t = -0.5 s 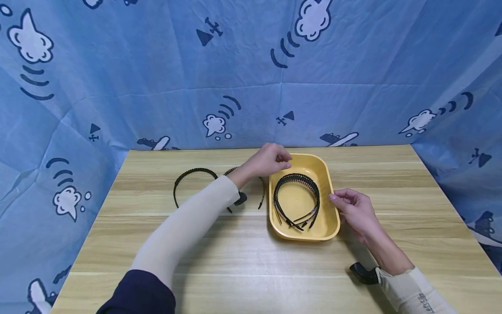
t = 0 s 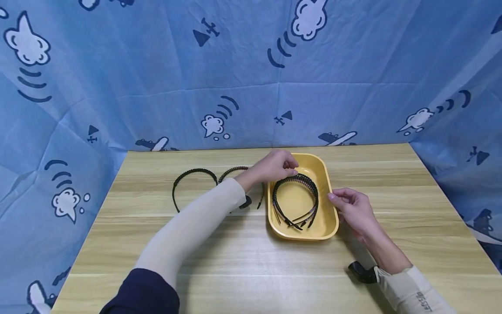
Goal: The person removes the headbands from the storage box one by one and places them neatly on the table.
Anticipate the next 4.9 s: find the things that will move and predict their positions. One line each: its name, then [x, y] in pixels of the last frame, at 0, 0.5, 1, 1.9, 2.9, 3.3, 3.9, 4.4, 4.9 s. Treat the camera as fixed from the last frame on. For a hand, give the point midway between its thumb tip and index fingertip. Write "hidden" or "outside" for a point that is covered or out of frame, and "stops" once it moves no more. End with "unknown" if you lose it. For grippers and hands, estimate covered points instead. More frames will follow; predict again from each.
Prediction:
black braided headband: [296, 201] [296, 201] [296, 201] [295, 200] [296, 194] [295, 192] [289, 190] [274, 190] [264, 189]
left hand: [306, 170] [310, 175] [311, 179] [311, 179] [314, 169] [314, 167] [309, 165] [294, 167] [283, 167]

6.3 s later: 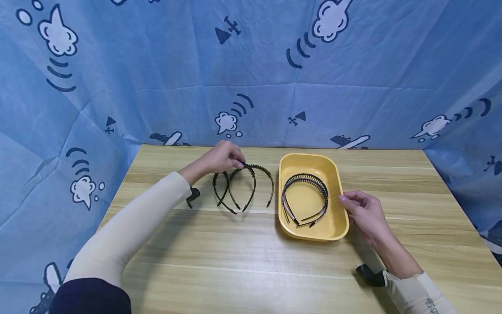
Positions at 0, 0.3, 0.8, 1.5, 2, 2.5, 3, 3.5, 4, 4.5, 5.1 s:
black braided headband: [235, 186] [226, 184] [214, 181] [199, 182] [186, 183] [174, 183] [165, 184] [160, 186] [162, 187] stops
left hand: [253, 165] [244, 164] [233, 161] [216, 161] [204, 163] [191, 162] [182, 164] [178, 167] [182, 169] stops

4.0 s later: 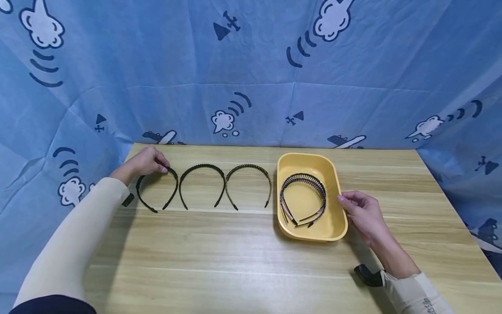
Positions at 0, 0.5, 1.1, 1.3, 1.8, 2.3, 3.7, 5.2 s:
left hand: [177, 169] [180, 169] [181, 169] [181, 169] [181, 169] [181, 169] [192, 155] [247, 153]

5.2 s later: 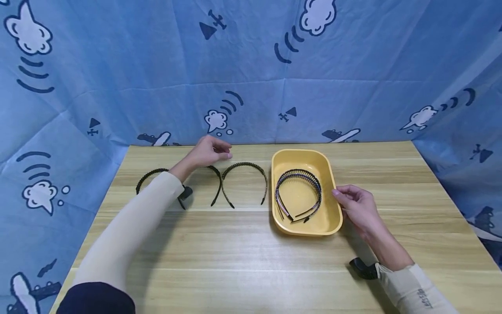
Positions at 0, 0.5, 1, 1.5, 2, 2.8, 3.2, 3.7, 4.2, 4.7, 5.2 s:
left hand: [241, 152] [259, 155] [278, 157] [294, 161] [304, 167] [320, 178] [322, 184] [324, 188] [323, 190] [321, 188] [321, 182]

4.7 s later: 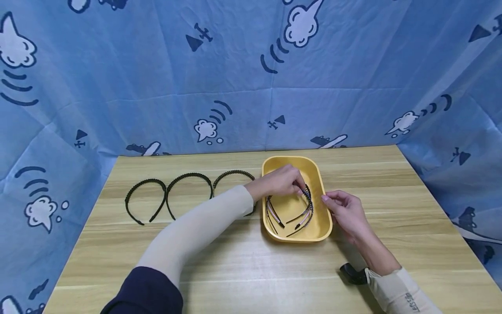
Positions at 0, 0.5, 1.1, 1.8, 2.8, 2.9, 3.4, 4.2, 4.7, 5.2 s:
thin dark beaded headband: [289, 208] [288, 205] [289, 195] [276, 194] [259, 204] [256, 205] [246, 208] [235, 223] [235, 234] [235, 239]
left hand: [311, 192] [310, 187] [309, 172] [295, 170] [278, 180] [275, 180] [265, 184] [254, 199] [255, 209] [256, 214]

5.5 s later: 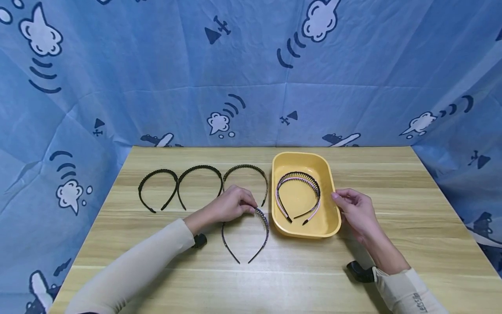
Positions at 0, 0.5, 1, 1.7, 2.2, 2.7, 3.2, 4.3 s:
left hand: [265, 210] [265, 213] [264, 214] [264, 214] [264, 213] [268, 205] [278, 195] [301, 181]

